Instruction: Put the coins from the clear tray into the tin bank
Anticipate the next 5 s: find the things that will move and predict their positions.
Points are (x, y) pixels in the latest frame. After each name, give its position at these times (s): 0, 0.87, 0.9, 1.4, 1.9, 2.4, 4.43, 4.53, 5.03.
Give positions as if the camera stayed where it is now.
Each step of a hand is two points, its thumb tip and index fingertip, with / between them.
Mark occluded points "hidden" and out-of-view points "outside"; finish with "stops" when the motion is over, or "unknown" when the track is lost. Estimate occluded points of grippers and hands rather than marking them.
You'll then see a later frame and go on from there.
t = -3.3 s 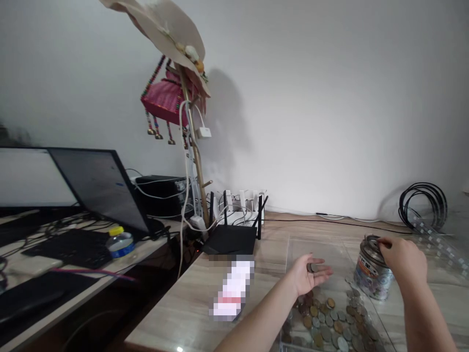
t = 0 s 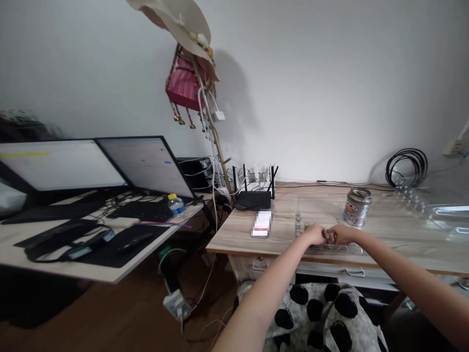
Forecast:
handful of coins: hidden (324, 234) (324, 234) (323, 233) (312, 225) (313, 224) (291, 229) (287, 229) (281, 233)
left hand: (327, 243)/(326, 240) (328, 240)/(326, 239) (328, 239)/(326, 239) (327, 237)/(326, 238) (312, 220)/(314, 218) (319, 219)/(322, 216) (293, 225)/(293, 221) (288, 225)/(289, 221) (281, 228)/(282, 224)

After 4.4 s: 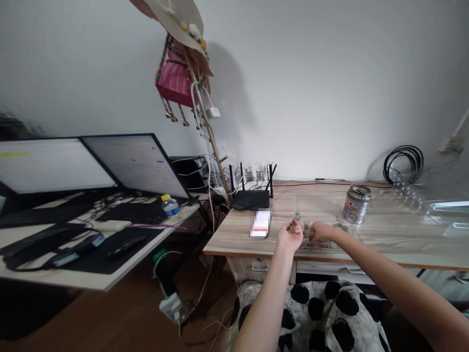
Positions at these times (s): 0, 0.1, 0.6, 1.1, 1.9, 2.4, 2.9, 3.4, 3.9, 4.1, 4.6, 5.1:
handful of coins: (292, 229) (287, 228) (281, 233) (291, 232) (294, 239) (303, 239) (298, 240) (300, 242) (302, 245) (303, 243) (304, 233) (313, 203)
left hand: (293, 224)/(293, 220) (288, 224)/(289, 220) (281, 228)/(282, 224) (288, 226)/(294, 223) (298, 232)/(297, 229) (302, 231)/(305, 227) (300, 233)/(301, 233) (299, 234)/(303, 229) (304, 233)/(302, 237) (306, 235)/(304, 237) (305, 224)/(306, 224) (313, 198)/(313, 195)
right hand: (315, 243)/(312, 241) (315, 243)/(313, 242) (305, 235)/(303, 230) (300, 218)/(301, 215) (334, 245)/(331, 244) (313, 220)/(312, 220) (328, 245)/(326, 243) (313, 229)/(316, 229) (351, 241)/(345, 235) (351, 242)/(349, 239) (348, 235)/(349, 236) (314, 200)/(313, 199)

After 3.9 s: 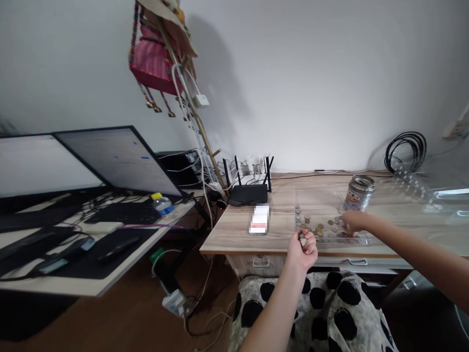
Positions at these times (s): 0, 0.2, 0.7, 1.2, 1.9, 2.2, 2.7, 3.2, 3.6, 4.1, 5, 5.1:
handful of coins: (303, 242) (305, 240) (306, 228) (313, 195) (311, 197) (312, 197) (316, 197) (312, 198) (314, 195) (311, 197) stops
left hand: (305, 229)/(304, 234) (307, 230)/(306, 233) (306, 219)/(308, 219) (314, 191)/(314, 187) (315, 191)/(315, 192) (317, 191)/(316, 193) (319, 188)/(320, 192) (314, 194)/(316, 193) (318, 188)/(318, 192) (313, 195)/(315, 193) stops
right hand: (354, 234)/(347, 228) (353, 234)/(352, 232) (351, 228)/(351, 229) (314, 192)/(313, 192) (356, 176)/(358, 176) (358, 174)/(360, 173) (322, 188)/(320, 190) (362, 179)/(363, 179) (325, 186)/(324, 185) (359, 175)/(362, 172) (342, 177)/(341, 176) (356, 174)/(357, 173)

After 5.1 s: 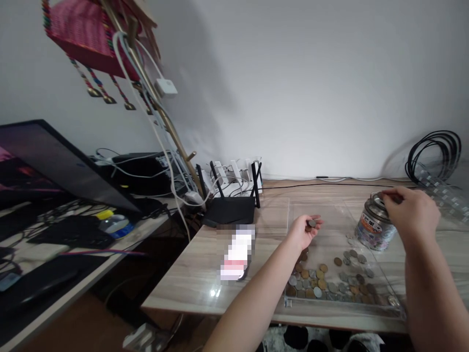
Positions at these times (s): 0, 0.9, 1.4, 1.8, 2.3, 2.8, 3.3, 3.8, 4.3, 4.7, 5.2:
handful of coins: (311, 224) (320, 228) (316, 228) (317, 226) (316, 227) (321, 225) (319, 227) (315, 229) (319, 229) (316, 231) (319, 229)
left hand: (314, 221)/(320, 218) (328, 218)/(326, 224) (319, 224)/(323, 220) (324, 219)/(324, 216) (321, 223)/(322, 221) (321, 222)/(321, 220) (322, 223)/(324, 218) (320, 222)/(323, 221) (324, 219)/(330, 224) (322, 224)/(323, 222) (324, 220)/(330, 223)
right hand: (382, 198)/(382, 195) (330, 220)/(326, 220) (394, 203)/(392, 200) (334, 216)/(330, 215) (381, 200)/(382, 197) (387, 198)/(388, 196) (328, 221)/(324, 221) (387, 198)/(391, 195) (330, 218)/(327, 218) (388, 202)/(390, 200) (332, 217)/(327, 216)

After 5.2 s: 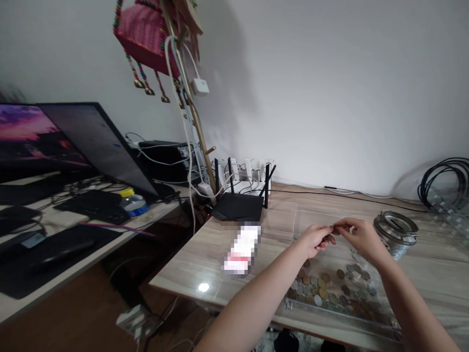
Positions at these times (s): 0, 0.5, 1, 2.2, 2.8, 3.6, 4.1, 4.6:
left hand: (333, 228)/(338, 233) (329, 230)/(330, 228) (334, 226)/(335, 232) (325, 222)/(339, 235) (315, 218)/(331, 225) (318, 212)/(336, 220) (334, 274)/(330, 261) (324, 315)/(331, 307)
right hand: (342, 227)/(337, 225) (402, 222)/(404, 221) (343, 228)/(337, 224) (333, 237)/(330, 236) (402, 219)/(404, 217) (402, 222)/(406, 225) (340, 281)/(335, 260) unknown

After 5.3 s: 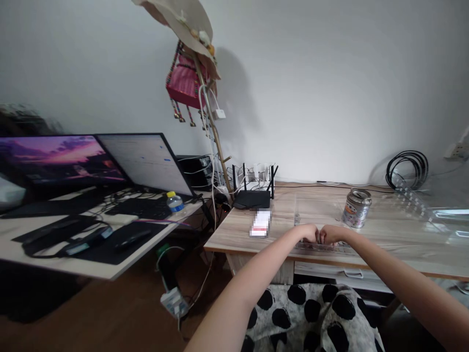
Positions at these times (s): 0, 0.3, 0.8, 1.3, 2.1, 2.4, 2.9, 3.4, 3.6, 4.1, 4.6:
handful of coins: hidden hidden (308, 219) (312, 223) (309, 204) (310, 211) stops
left hand: (315, 247)/(317, 246) (318, 246)/(320, 244) (309, 217)/(310, 216) unknown
right hand: (327, 246)/(322, 247) (328, 247)/(323, 248) (325, 241)/(325, 239) (311, 218)/(310, 220) (326, 191)/(324, 194) (356, 189)/(357, 189) (349, 188)/(350, 186) (316, 208)/(315, 211) (317, 210)/(314, 212) (357, 191)/(358, 191) (349, 188)/(350, 187)

